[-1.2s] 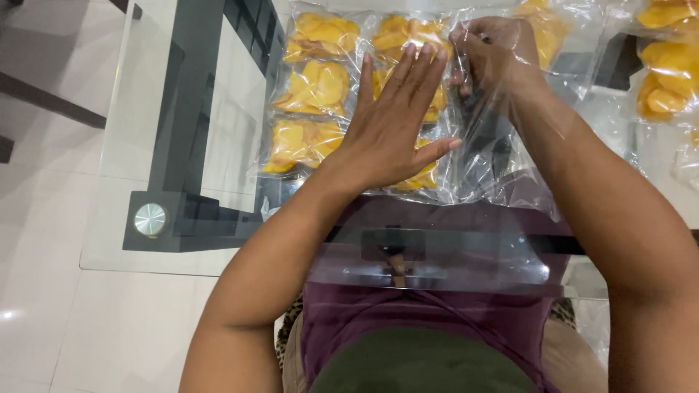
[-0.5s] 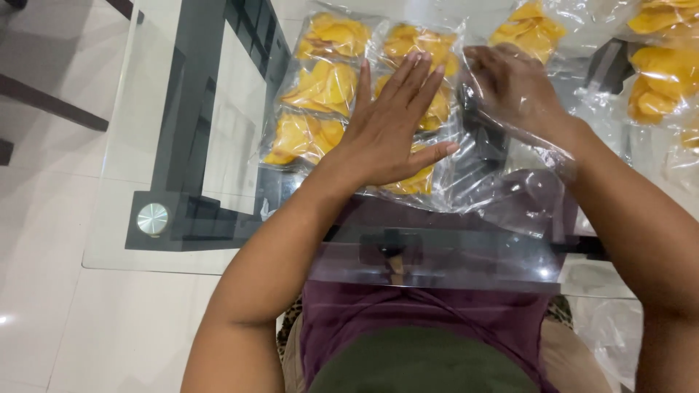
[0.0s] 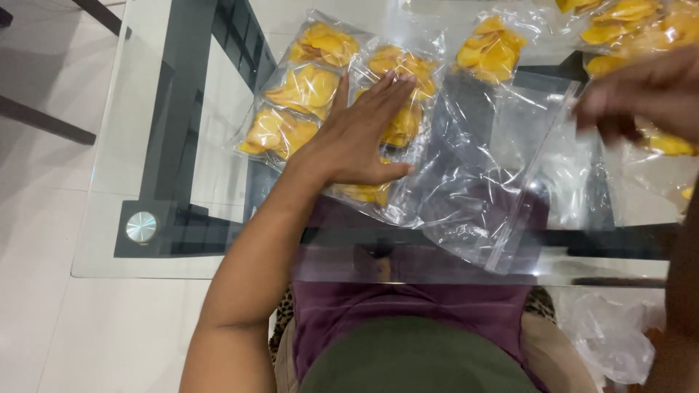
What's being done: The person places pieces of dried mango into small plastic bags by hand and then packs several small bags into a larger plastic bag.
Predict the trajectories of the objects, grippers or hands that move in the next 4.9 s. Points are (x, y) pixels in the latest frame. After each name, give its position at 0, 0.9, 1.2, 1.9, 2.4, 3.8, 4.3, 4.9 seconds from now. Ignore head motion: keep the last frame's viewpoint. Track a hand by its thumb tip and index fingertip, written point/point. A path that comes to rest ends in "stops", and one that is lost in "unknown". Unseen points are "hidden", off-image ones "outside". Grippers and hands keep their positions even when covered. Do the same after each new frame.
large clear zip bag of mango packets: (395, 133) (375, 138) (370, 140) (372, 142) (359, 120) (360, 111) (361, 104) (363, 104)
small clear bag of dried mango: (490, 50) (567, 64) (564, 69) stops
left hand: (412, 172)/(413, 83) (374, 167)/(371, 111) (315, 235)/(322, 213) (310, 236)/(309, 231) (279, 200)/(286, 206) (382, 178)/(383, 137) (374, 157)/(367, 116) (258, 146)/(301, 102)
right hand: (580, 96)/(567, 108) (492, 129)/(482, 101) (474, 134)/(476, 110) (477, 132)/(483, 127) (472, 110)/(477, 118) (469, 109)/(477, 122) (410, 138)/(405, 87) (419, 112)/(401, 73)

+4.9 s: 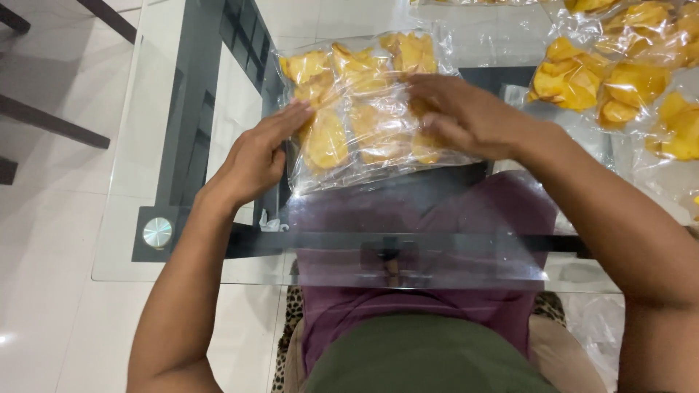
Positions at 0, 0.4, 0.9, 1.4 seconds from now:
large clear zip bag of mango packets: (369, 111) (374, 108) (380, 99) (397, 125)
left hand: (268, 153)/(309, 111) (294, 154)/(302, 111) (281, 140)/(301, 111) (298, 74)/(318, 102)
right hand: (424, 120)/(406, 81) (458, 113)/(432, 91) (460, 119)/(442, 71) (474, 69)/(492, 103)

